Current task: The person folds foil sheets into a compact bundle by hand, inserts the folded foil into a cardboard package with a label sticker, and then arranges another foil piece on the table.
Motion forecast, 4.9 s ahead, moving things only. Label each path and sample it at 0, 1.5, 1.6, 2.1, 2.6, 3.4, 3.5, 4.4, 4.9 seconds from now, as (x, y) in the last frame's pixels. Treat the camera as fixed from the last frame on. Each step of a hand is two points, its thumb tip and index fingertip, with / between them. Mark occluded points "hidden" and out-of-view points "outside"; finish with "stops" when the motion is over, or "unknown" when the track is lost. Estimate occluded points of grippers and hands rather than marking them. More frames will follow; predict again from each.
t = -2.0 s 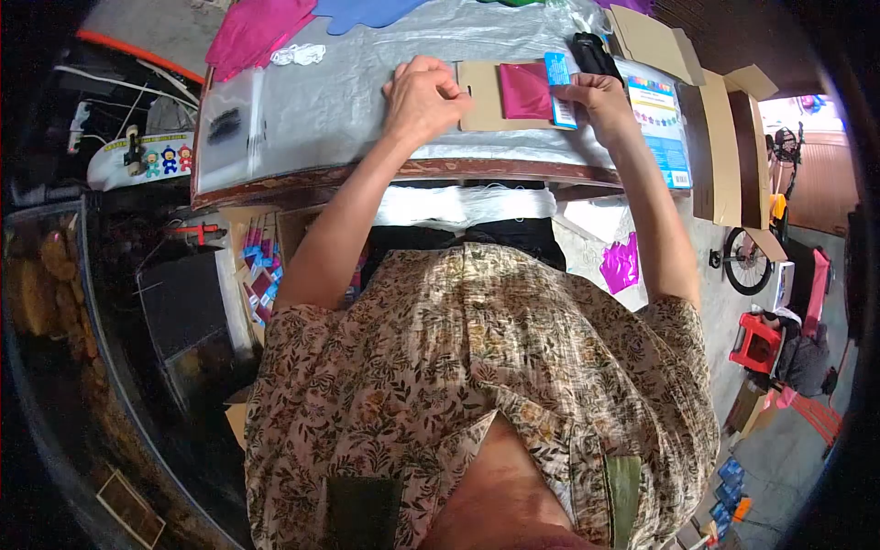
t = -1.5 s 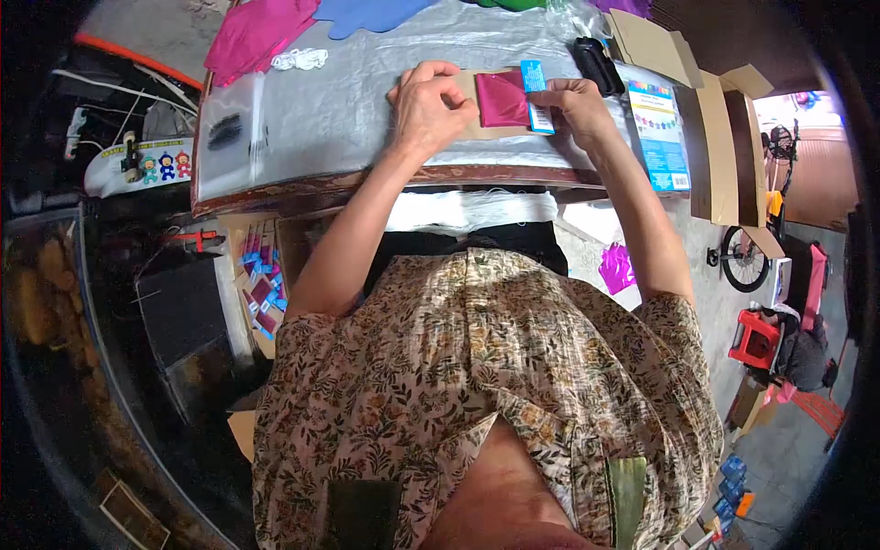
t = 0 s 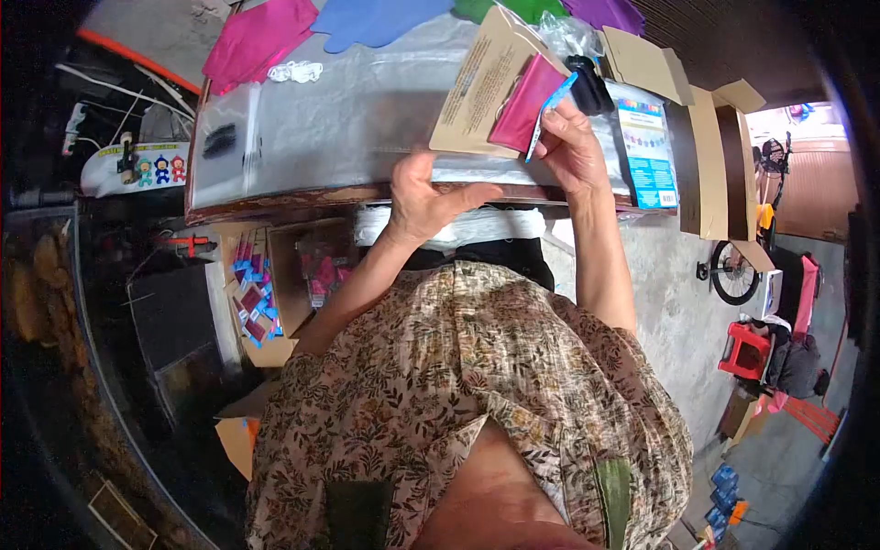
cardboard package with pink foil in clear sleeve: (503, 89) (428, 84) (428, 87) (422, 98) stops
left hand: (491, 177)/(475, 161) (455, 133)/(462, 108) (457, 138)/(464, 117) (456, 149)/(463, 139) (462, 155)/(463, 146) (456, 154)/(462, 148) (457, 154)/(462, 150) (461, 149)/(459, 135) (454, 147)/(457, 137)
right hand: (545, 116)/(532, 100) (522, 100)/(512, 88) (520, 102)/(512, 92) (517, 108)/(503, 103) (519, 112)/(511, 100) (516, 114)/(512, 108) (516, 114)/(513, 108) (505, 121)/(501, 111) (496, 132)/(494, 123)

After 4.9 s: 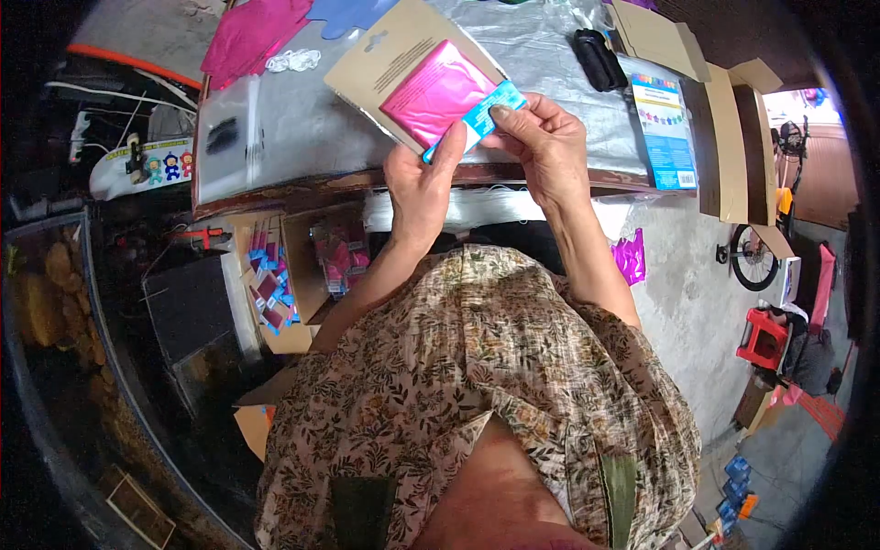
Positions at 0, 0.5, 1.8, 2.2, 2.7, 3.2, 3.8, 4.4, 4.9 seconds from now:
cardboard package with pink foil in clear sleeve: (422, 82) (444, 72) (439, 55) (432, 55) (434, 63) (440, 70) (446, 74) (439, 77) (429, 71)
left hand: (455, 128)/(459, 117) (447, 124)/(465, 119) (453, 121)/(469, 116) (455, 121)/(470, 123) (449, 118)/(460, 114) (443, 122)/(460, 122) (467, 127)/(471, 116) (461, 126)/(459, 112) (399, 115)/(405, 108)
right hand: (500, 110)/(498, 101) (521, 99)/(516, 97) (503, 104)/(497, 101) (499, 99)/(495, 99) (499, 107)/(500, 104) (499, 101)/(494, 102) (496, 103)/(495, 106) (485, 100)/(484, 101) (492, 110)/(488, 112)

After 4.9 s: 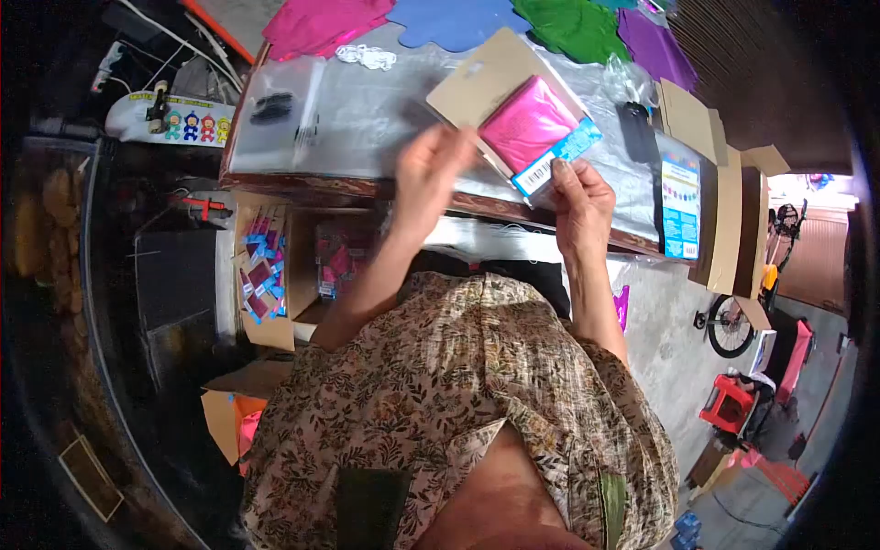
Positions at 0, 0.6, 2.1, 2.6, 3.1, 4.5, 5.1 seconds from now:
cardboard package with pink foil in clear sleeve: (514, 113) (493, 119) (528, 147) (521, 156) (516, 161) (540, 153) (602, 162)
left hand: (483, 145)/(485, 139) (402, 109)/(413, 116) (463, 166)/(458, 77) (443, 124)/(455, 122) (450, 133)/(450, 120) (472, 154)/(477, 152) (546, 117)/(544, 114)
right hand: (560, 164)/(556, 165) (554, 160)/(549, 157) (598, 182)/(592, 173) (588, 184)/(585, 177) (583, 183)/(581, 175) (603, 180)/(602, 172) (647, 194)/(646, 187)

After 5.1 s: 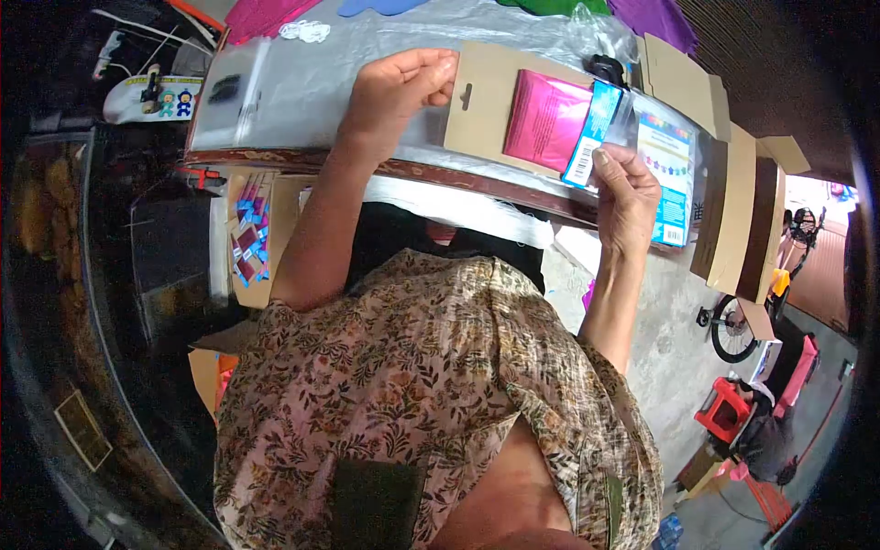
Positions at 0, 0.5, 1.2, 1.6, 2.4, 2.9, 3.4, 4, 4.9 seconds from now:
cardboard package with pink foil in clear sleeve: (532, 114) (523, 132) (438, 145) (433, 105) (445, 93) (440, 115) (424, 116) (443, 111) (458, 78)
left hand: (448, 66)/(458, 64) (442, 122)/(447, 119) (346, 148)/(365, 123) (360, 121)/(370, 98) (374, 109)/(384, 87) (365, 80)/(387, 78) (350, 77)/(381, 72) (362, 99)/(396, 115) (437, 37)/(455, 52)
right hand: (601, 156)/(601, 147) (594, 178)/(595, 169) (528, 180)/(530, 174) (519, 132)/(521, 127) (528, 120)/(534, 117) (527, 119)/(521, 117) (512, 117)/(506, 110) (536, 108)/(531, 105) (526, 63)/(513, 64)

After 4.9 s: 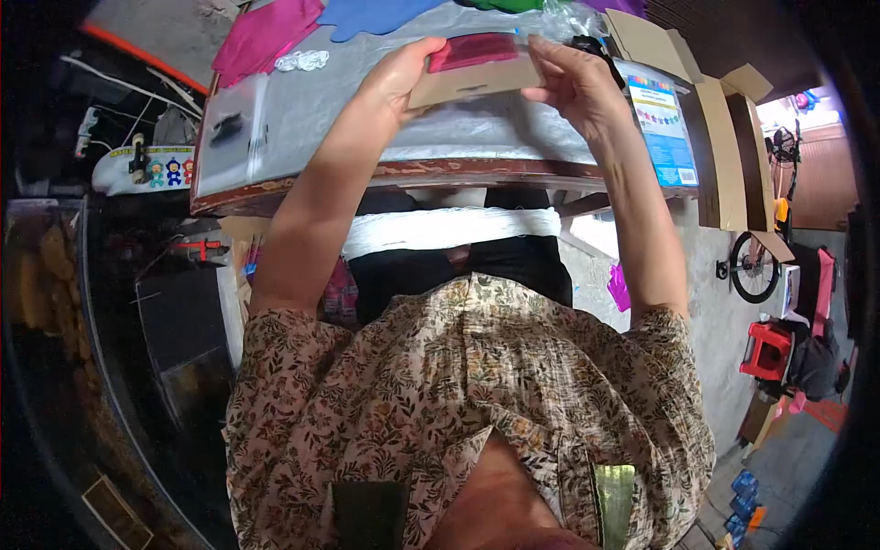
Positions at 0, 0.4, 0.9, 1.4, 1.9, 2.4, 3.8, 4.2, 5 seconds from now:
cardboard package with pink foil in clear sleeve: (474, 69) (468, 67) (470, 83) (407, 109) (422, 92) (399, 99) (398, 97) (398, 99) (436, 96)
left hand: (445, 36)/(462, 49) (419, 26)/(452, 34) (411, 34)/(452, 37) (410, 27)/(423, 46) (460, 74)/(435, 63) (460, 101)/(434, 78) (446, 90)/(436, 92) (448, 90)/(438, 86) (463, 106)/(454, 71)
right hand: (538, 40)/(522, 46) (528, 63)/(520, 66) (525, 91)/(520, 89) (642, 82)/(637, 75) (651, 70)/(646, 62) (648, 74)/(641, 64) (517, 111)/(513, 100) (514, 98)/(512, 91) (502, 69)/(506, 64)

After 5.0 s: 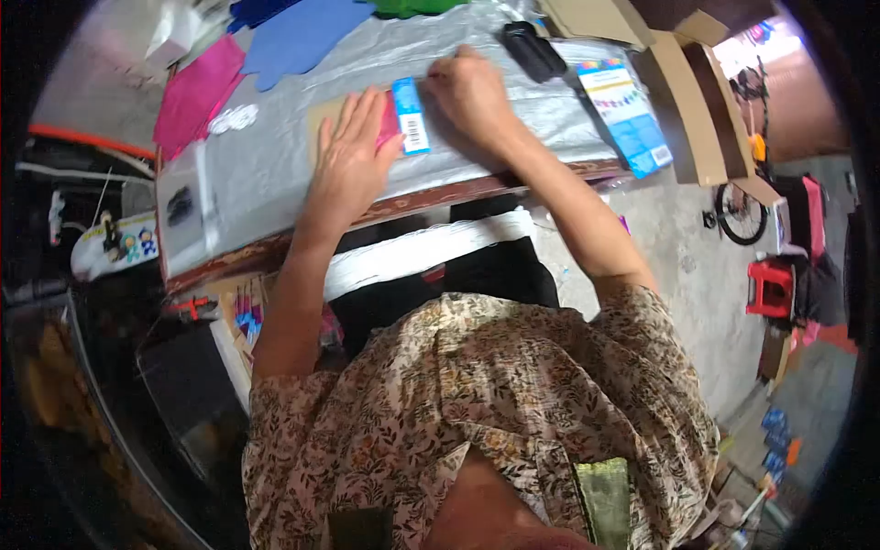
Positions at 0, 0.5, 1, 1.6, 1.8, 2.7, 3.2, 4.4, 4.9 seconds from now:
stack of blue printed cards: (624, 115) (615, 96) (613, 89) (607, 76) (609, 72) (616, 95) stops
left hand: (397, 136)/(380, 100) (403, 141)/(384, 101) (403, 141)/(387, 100) (402, 140)/(387, 100) (403, 140)/(384, 101) (400, 140)/(376, 104) (403, 143)/(380, 102) (402, 144)/(378, 104) (392, 106)/(375, 89)
right hand: (432, 83)/(435, 76) (606, 118)/(638, 80) (592, 121)/(638, 113) (578, 100)/(636, 88) (577, 95)/(630, 89) (432, 112)/(425, 85) (441, 77)/(440, 61) (407, 107)/(414, 93) (388, 84)/(392, 76)

